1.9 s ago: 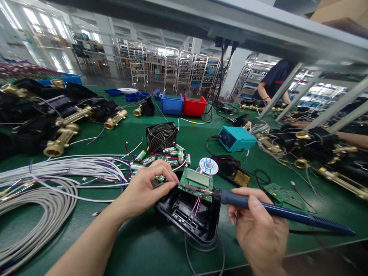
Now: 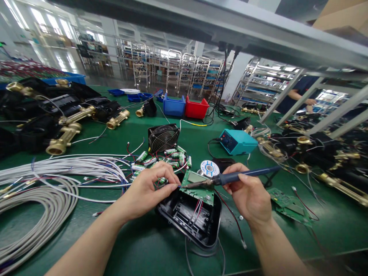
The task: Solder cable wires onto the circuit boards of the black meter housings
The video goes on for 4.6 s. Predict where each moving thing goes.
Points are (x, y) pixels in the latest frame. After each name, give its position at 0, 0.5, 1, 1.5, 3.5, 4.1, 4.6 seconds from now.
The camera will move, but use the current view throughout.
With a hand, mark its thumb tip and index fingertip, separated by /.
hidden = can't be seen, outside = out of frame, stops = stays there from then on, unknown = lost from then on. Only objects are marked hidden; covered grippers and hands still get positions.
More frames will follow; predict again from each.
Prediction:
blue soldering iron: (233, 178) (236, 175) (228, 185) (231, 188) (228, 183) (223, 174) (219, 171)
green circuit board with LCD: (198, 186) (198, 186) (198, 187) (199, 187) (214, 200) (212, 194) (209, 188)
black meter housing: (190, 215) (190, 215) (190, 215) (190, 217) (207, 219) (206, 209) (203, 202)
coiled grey cable with red and blue tags: (30, 215) (30, 215) (30, 215) (30, 215) (30, 215) (22, 217) (31, 212)
long white cable: (87, 200) (88, 199) (88, 200) (88, 200) (136, 183) stops
left hand: (176, 183)/(174, 190) (176, 182)/(174, 190) (176, 182)/(174, 190) (176, 182)/(174, 190) (186, 188)/(193, 191) (30, 248)/(33, 240) outside
right hand: (237, 172)/(230, 173) (245, 169)/(236, 170) (213, 182)/(209, 171) (211, 191)/(211, 180) (213, 202)/(216, 180) (212, 185)/(212, 172) (209, 183)/(208, 170)

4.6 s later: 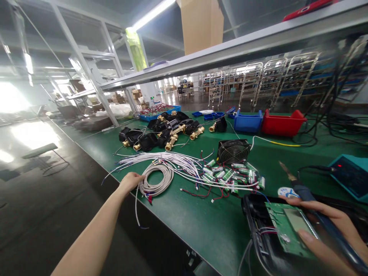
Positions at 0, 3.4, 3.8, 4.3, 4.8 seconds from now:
blue soldering iron: (317, 213) (324, 224) stops
coiled grey cable with red and blue tags: (156, 178) (177, 176) (184, 186) (186, 186) (189, 189)
left hand: (146, 173)/(143, 173) (179, 189)/(178, 190) (193, 196)/(195, 196) (190, 185)/(190, 199) (192, 178)/(193, 176)

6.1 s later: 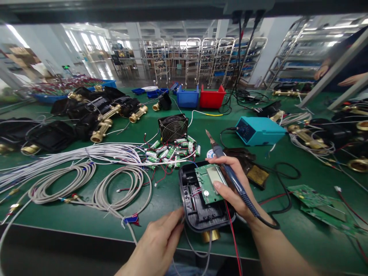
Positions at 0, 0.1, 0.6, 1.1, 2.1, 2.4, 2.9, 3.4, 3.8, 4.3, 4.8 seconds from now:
blue soldering iron: (230, 173) (230, 172) (230, 172) (229, 172) (231, 175) (231, 175) (232, 175) (268, 184) (242, 190) (238, 179) (264, 187)
green circuit board with LCD: (212, 182) (212, 183) (211, 183) (211, 183) (211, 183) (211, 183) (212, 183) (214, 192) (214, 184) (216, 177) (216, 178)
coiled grey cable with red and blue tags: (122, 189) (122, 190) (121, 192) (116, 194) (127, 193) (127, 192) (124, 192) (119, 193) (115, 197) (117, 195) (119, 194)
left hand: (180, 223)/(190, 222) (179, 218)/(185, 228) (183, 190)/(184, 195) (183, 193)/(191, 194) (202, 201)/(204, 213) (198, 196)/(200, 208) (194, 196)/(198, 206) (195, 196)/(197, 206) (193, 194)/(192, 202) (199, 193)/(203, 204) (199, 187)/(202, 196)
right hand: (214, 180)/(214, 161) (214, 181)/(214, 161) (215, 180)/(214, 161) (215, 180)/(215, 162) (214, 182)/(214, 162) (214, 182)/(213, 163) (215, 182)/(214, 163) (239, 191)/(250, 167) (218, 198)/(221, 181) (223, 183)/(223, 171) (248, 178)/(246, 164)

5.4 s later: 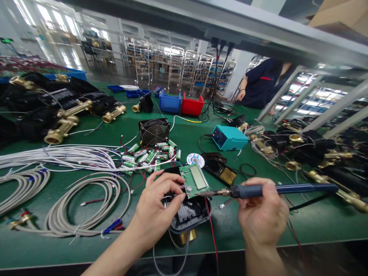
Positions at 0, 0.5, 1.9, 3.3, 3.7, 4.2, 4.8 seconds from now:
blue soldering iron: (262, 190) (253, 186) (215, 185) (216, 186) (253, 188) (256, 189) (252, 187)
right hand: (267, 177)/(248, 185) (257, 174)/(239, 183) (199, 187)/(202, 169) (199, 187)/(202, 170) (247, 186)/(246, 167) (266, 176)/(243, 184) (261, 176)/(240, 184)

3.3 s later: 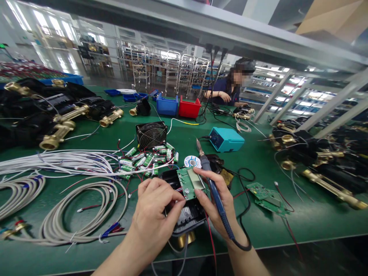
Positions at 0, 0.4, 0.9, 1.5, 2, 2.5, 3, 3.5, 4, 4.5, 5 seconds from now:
blue soldering iron: (213, 188) (247, 188) (250, 189) (246, 187) (251, 188) (216, 178) (209, 177) (207, 177) (209, 177) stops
coiled grey cable with red and blue tags: (82, 212) (81, 213) (83, 211) (84, 210) (83, 211) (81, 211) (76, 210) (80, 209) (60, 212) (69, 214) (81, 214)
left hand: (179, 196)/(182, 205) (178, 194)/(181, 201) (178, 193)/(181, 202) (177, 194)/(180, 203) (178, 194)/(181, 202) (177, 193)/(180, 202) (179, 194)/(180, 203) (125, 203)/(124, 206) (55, 188)/(62, 196) (115, 224)/(121, 221) (155, 252)/(169, 217)
right hand: (196, 189)/(198, 172) (241, 186)/(240, 168) (259, 177)/(239, 184) (254, 176)/(235, 185) (260, 176)/(240, 184) (201, 182)/(208, 165) (194, 183)/(201, 168) (193, 182)/(199, 167) (194, 182)/(200, 167) stops

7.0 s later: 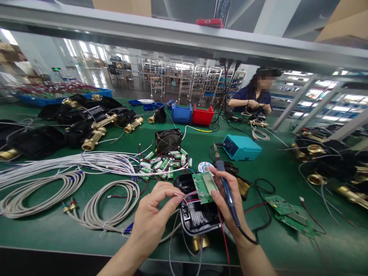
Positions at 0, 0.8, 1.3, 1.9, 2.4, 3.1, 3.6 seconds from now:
blue soldering iron: (225, 186) (224, 205) (227, 208) (244, 203) (230, 204) (247, 204) (286, 208)
coiled grey cable with red and blue tags: (110, 205) (114, 205) (116, 204) (120, 202) (124, 201) stops
left hand: (181, 195)/(185, 200) (199, 201)/(206, 210) (202, 205)/(205, 212) (195, 200)/(196, 207) (195, 198)/(197, 205) (195, 201)/(198, 208) (196, 201)/(199, 209)
right hand: (212, 189)/(216, 174) (206, 201)/(204, 202) (211, 204)/(209, 208) (226, 194)/(223, 198) (212, 202)/(210, 198) (231, 198)/(225, 192) (288, 199)/(267, 198)

